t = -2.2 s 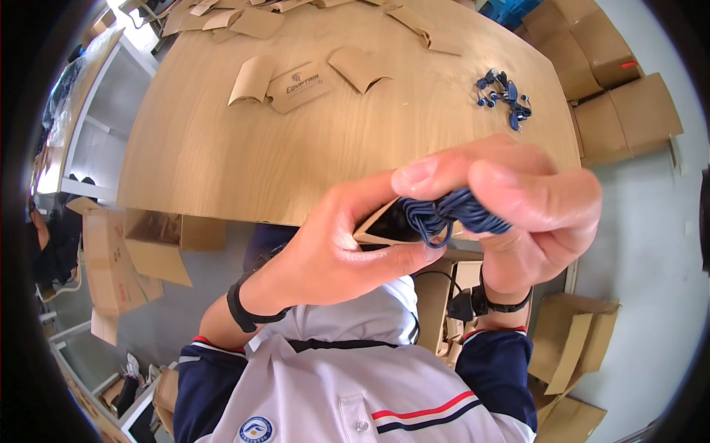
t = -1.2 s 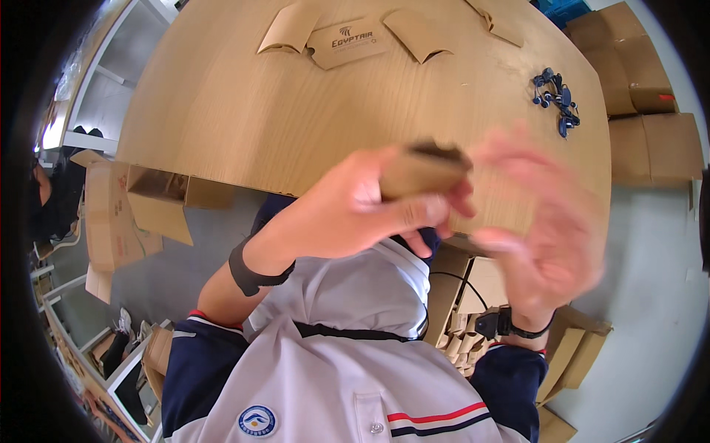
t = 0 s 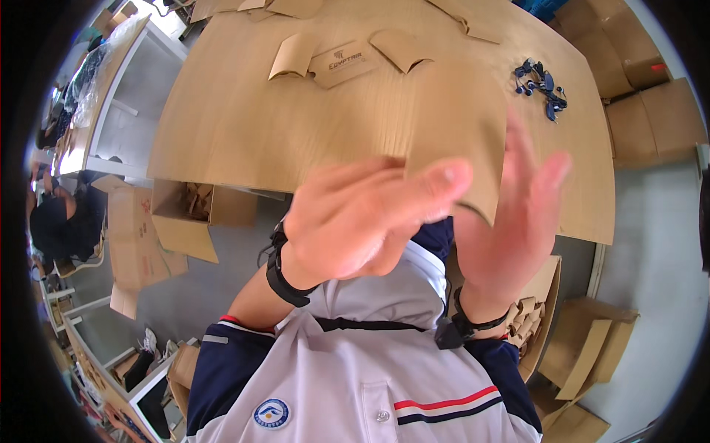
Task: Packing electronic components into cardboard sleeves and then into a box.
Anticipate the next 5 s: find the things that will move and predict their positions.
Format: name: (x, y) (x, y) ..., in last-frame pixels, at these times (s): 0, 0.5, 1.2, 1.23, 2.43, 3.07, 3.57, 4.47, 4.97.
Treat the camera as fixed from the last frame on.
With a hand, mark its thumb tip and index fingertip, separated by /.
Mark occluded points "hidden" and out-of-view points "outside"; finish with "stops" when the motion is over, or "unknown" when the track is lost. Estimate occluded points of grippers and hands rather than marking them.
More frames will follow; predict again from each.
brown cardboard sleeve: (457, 135) (471, 200) (459, 209) (468, 196) (466, 164) (430, 197) (432, 299) (578, 305) hidden
left hand: (419, 183)/(450, 152) (435, 219)/(412, 181) (471, 230)/(473, 138) (476, 217)/(473, 113) (457, 162)/(461, 157) (410, 188)/(427, 178) (448, 284)/(462, 282) (407, 289)/(397, 247) unknown
right hand: (546, 135)/(491, 92) (431, 219)/(399, 202) (419, 230)/(430, 192) (425, 223)/(436, 183) (470, 180)/(471, 176) (448, 205)/(445, 180) (429, 331)/(422, 300) (574, 318)/(584, 313) (600, 216)/(606, 205)

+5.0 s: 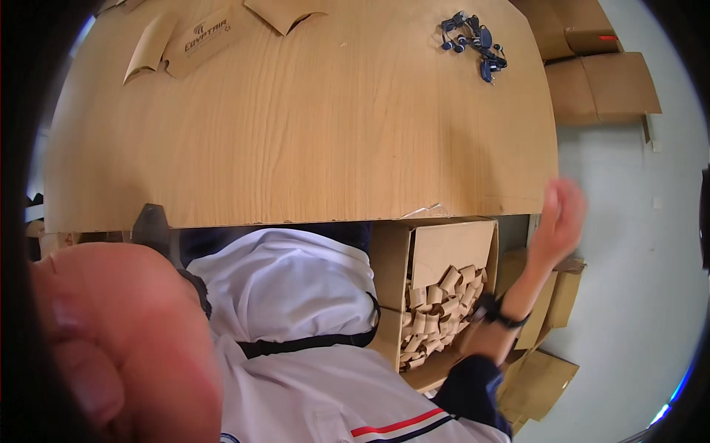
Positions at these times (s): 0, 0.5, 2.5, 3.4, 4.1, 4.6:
brown cardboard sleeve: (150, 48) (150, 48) (157, 41) (323, 230) (293, 199) (294, 203)
coiled navy earphones: (483, 37) (520, 29) hidden hidden hidden (258, 208)
right hand: (550, 190)/(557, 178) (518, 34)/(515, 20) (641, 158)/(659, 112) unknown

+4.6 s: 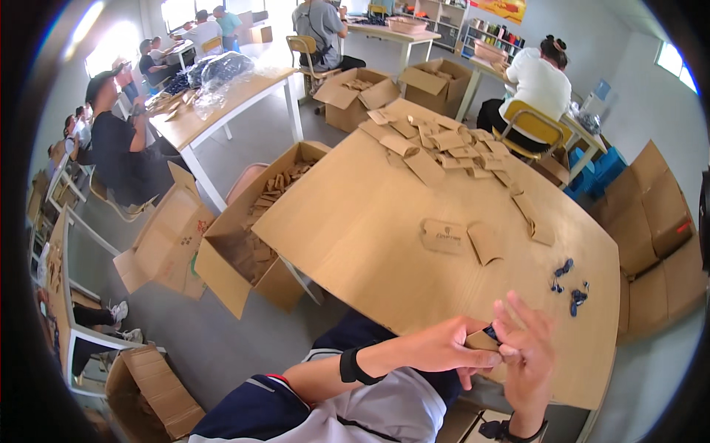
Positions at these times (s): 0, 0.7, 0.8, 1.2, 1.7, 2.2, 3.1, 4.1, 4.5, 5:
brown cardboard sleeve: (483, 340) (474, 333) (471, 321) (518, 307) (498, 320) (499, 344) (498, 342) (502, 331) (517, 336) (480, 360)
left hand: (501, 357)/(499, 352) (482, 348)/(489, 350) (480, 322)/(493, 327) (506, 318)/(511, 290) (487, 351)/(505, 343) (498, 333)/(489, 318) (475, 345)/(503, 290) (502, 330)/(520, 311) (510, 327)/(514, 327) (473, 356)/(481, 350)
right hand: (499, 340)/(498, 328) (496, 353)/(505, 330) (507, 354)/(514, 339) (505, 340)/(515, 331) (501, 368)/(510, 343) (471, 354)/(458, 343) (469, 355)/(474, 335) (510, 338)/(506, 333) (518, 333)/(528, 321) (481, 352)/(494, 331)

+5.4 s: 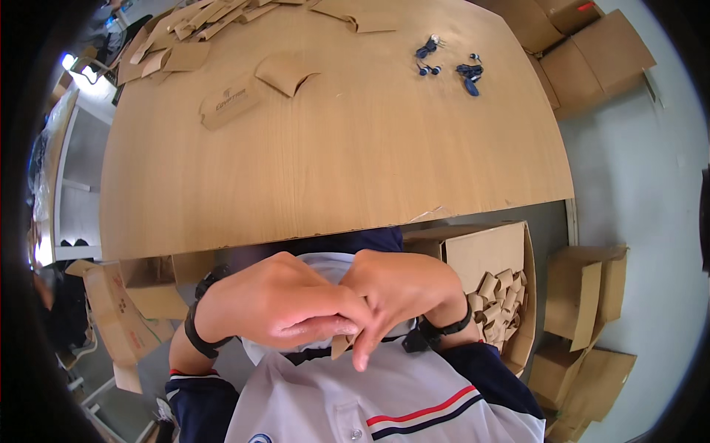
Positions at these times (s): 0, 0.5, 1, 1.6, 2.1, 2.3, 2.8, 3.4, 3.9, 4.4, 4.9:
brown cardboard sleeve: (342, 343) (364, 308) (561, 269) hidden hidden hidden hidden hidden hidden hidden hidden
brown cardboard sleeve: (231, 103) (231, 103) (231, 103) (231, 103) (231, 103) (231, 103) (231, 103) (231, 103) (231, 103) (221, 93) (204, 131)
coiled navy earphones: (427, 51) (427, 51) (427, 51) (427, 51) (427, 51) (427, 51) (436, 38) (283, 147) (321, 141) (365, 103) (321, 47)
left hand: (350, 320)/(368, 310) (354, 300)/(359, 281) (309, 216)/(294, 141) (279, 204)/(276, 155) (282, 213)/(284, 157) (284, 216)/(281, 159) (292, 225)/(280, 169) (265, 157)/(292, 153) (294, 167)/(294, 147) (247, 107)/(238, 97) (193, 151)/(193, 133)
right hand: (360, 367)/(351, 333) (392, 333)/(321, 302) (576, 261)/(583, 257) (493, 284)/(506, 275) (553, 156)/(560, 138) (437, 44)/(441, 45) (438, 15)/(441, 9) (289, 149)/(282, 99) (319, 168)/(314, 120) (415, 106)/(402, 72) (450, 66)/outside

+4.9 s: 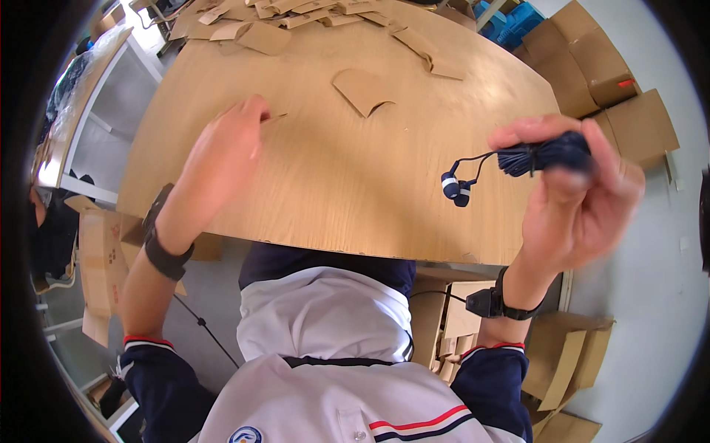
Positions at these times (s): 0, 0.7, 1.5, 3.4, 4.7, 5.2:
brown cardboard sleeve: (270, 119) (398, 266) (374, 274) (358, 203) (449, 261) (434, 238)
coiled navy earphones: (538, 156) (520, 312) (433, 279) hidden hidden hidden
left hand: (253, 134)/(258, 116) (427, 288)/(437, 250) (422, 304)/(424, 264) (359, 183)/(400, 193) (391, 260)/(403, 225) (414, 250)/(400, 247)
right hand: (558, 170)/(579, 103) (554, 280)/(536, 256) (468, 293)/(429, 229) (364, 258)/(385, 213) (438, 259)/(387, 253) (385, 259)/(377, 249)

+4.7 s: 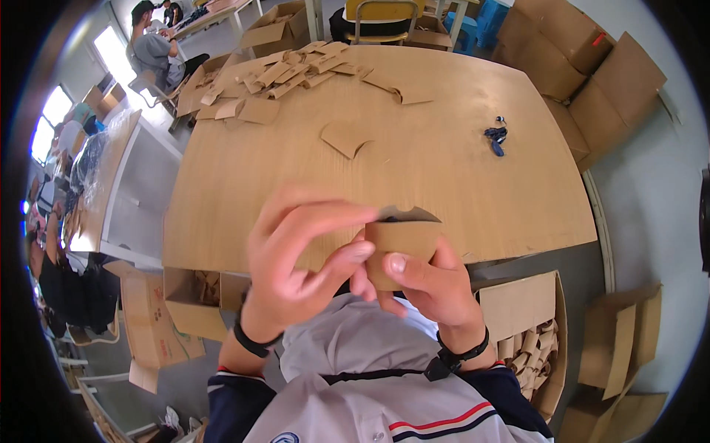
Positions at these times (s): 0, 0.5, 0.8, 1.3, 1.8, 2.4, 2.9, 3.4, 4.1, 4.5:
brown cardboard sleeve: (403, 246) (398, 235) (408, 253) (426, 233) (421, 235) (427, 242) (436, 230) (440, 254) (412, 235) (387, 191)
left hand: (359, 252)/(361, 226) (380, 245)/(377, 248) (406, 251)/(384, 195) (405, 254)/(402, 235) (390, 245)/(403, 224) (398, 247)/(401, 223) (412, 250)/(415, 250) (406, 259)/(422, 240) (412, 230)/(421, 216) (375, 213)/(378, 196)
right hand: (393, 246)/(360, 251) (365, 258)/(362, 253) (374, 262)/(376, 234) (396, 254)/(383, 230) (396, 247)/(391, 218) (401, 247)/(399, 214) (411, 241)/(405, 206) (436, 243)/(438, 210) (431, 234)/(423, 226) (394, 222)/(407, 205)

